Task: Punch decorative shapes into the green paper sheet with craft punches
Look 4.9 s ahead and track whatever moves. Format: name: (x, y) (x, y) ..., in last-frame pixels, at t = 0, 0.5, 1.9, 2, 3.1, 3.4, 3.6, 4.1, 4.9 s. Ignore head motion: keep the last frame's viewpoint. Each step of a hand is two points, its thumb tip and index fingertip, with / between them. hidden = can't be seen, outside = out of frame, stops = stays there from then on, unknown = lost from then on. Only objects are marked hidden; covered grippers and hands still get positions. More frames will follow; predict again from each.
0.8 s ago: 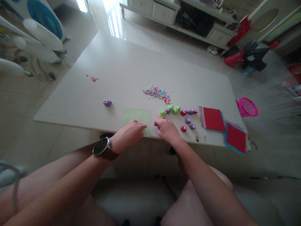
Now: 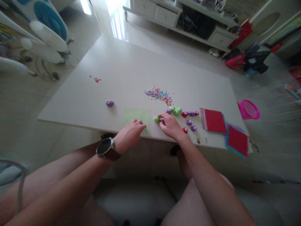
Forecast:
small green craft punch: (158, 120) (156, 126) (154, 128) (154, 128) (151, 131) (151, 131) (151, 131) (151, 132) (158, 127)
left hand: (138, 134)/(145, 132) (137, 134)/(144, 131) (143, 130)/(145, 133) (143, 130)/(145, 133) (141, 137)/(148, 136) (141, 137)/(148, 136) (141, 137)/(148, 136) (138, 138)/(154, 130) (138, 138)/(150, 129)
right hand: (161, 122)/(157, 118) (156, 127)/(155, 125) (155, 130)/(153, 127) (155, 130)/(153, 127) (153, 132)/(153, 132) (153, 132)/(152, 132) (152, 131)/(151, 132) (153, 131)/(152, 132) (158, 129)/(157, 126)

